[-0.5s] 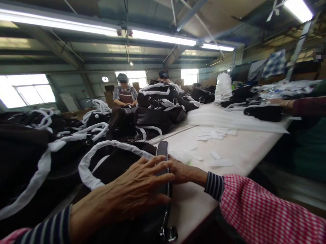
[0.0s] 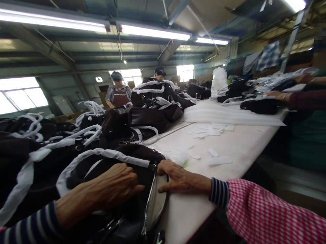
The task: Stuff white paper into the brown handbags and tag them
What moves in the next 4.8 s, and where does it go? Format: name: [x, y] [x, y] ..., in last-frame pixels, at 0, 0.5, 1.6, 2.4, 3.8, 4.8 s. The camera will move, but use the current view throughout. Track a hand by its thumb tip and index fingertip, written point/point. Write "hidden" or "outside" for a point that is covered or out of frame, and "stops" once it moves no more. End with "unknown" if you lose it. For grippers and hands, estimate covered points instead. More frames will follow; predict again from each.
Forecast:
small green label: hidden hidden hidden hidden [166, 161] [152, 183]
right hand: [159, 193]/[157, 177] [161, 187]/[155, 168] [162, 166]/[159, 168] [157, 198]/[159, 200] [171, 160]/[173, 165] [157, 182]/[151, 182]

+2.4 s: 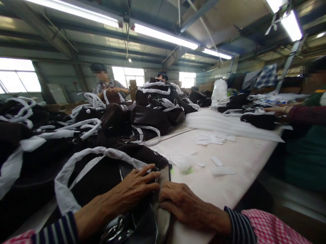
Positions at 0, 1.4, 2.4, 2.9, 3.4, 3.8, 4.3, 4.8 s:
dark brown handbag with white-wrapped handles: [117, 200] [116, 205] [115, 204] [113, 211] [117, 209] [116, 210] [117, 214] [117, 213]
small green label: hidden [172, 165] [156, 189] hidden hidden hidden hidden hidden
left hand: [148, 192]/[162, 191] [142, 181]/[146, 187] [145, 185]/[145, 185] [150, 189]/[155, 184] [148, 182]/[144, 185] [148, 183]/[143, 187] [150, 188]/[154, 187] [150, 188]/[154, 187]
right hand: [161, 207]/[163, 209] [177, 165]/[179, 170] [161, 188]/[154, 188] [158, 198]/[157, 196] [166, 190]/[157, 195] [171, 195]/[159, 198] [170, 194]/[156, 197] [157, 201]/[157, 202]

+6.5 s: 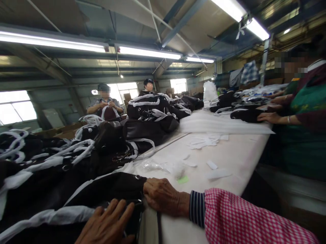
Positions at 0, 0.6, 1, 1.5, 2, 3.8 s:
dark brown handbag with white-wrapped handles: [102, 213] [111, 203] [112, 204] [101, 222] [98, 232] [114, 221]
right hand: [146, 196]/[146, 195] [149, 193]/[147, 194] [149, 193]/[146, 193] [189, 167]/[189, 167] [198, 182]/[200, 183] [183, 183]/[182, 185]

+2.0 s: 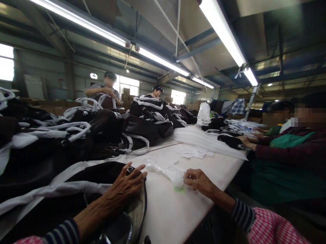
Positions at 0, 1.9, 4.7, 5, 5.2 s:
dark brown handbag with white-wrapped handles: [89, 210] [103, 204] hidden [56, 202] [86, 212]
left hand: [137, 184]/[143, 189] [138, 181]/[142, 181] unknown
right hand: [186, 183]/[188, 184] [172, 183]/[170, 185] [152, 189]/[152, 191] [152, 186]/[152, 189] [160, 171]/[160, 176]

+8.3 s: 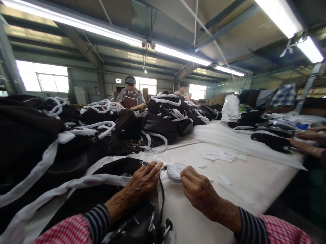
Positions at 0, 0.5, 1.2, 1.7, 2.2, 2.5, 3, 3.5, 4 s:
dark brown handbag with white-wrapped handles: [112, 203] [112, 206] [114, 206] [112, 206] [111, 202] [104, 199] [108, 202] stops
coiled white-wrapped strap: [176, 171] [173, 180] [169, 175] stops
left hand: [154, 178]/[158, 178] [154, 183]/[154, 186] [155, 178]/[154, 184] [155, 179]/[154, 185] [154, 182]/[155, 184] [146, 173]/[145, 178] [147, 174]/[146, 181] stops
right hand: [185, 180]/[183, 190] [187, 191]/[187, 201] [169, 189]/[172, 191] [162, 182]/[164, 186] [161, 179]/[159, 176] [168, 176]/[166, 180] [158, 183]/[157, 185] [157, 181]/[156, 182] [156, 181]/[154, 182]

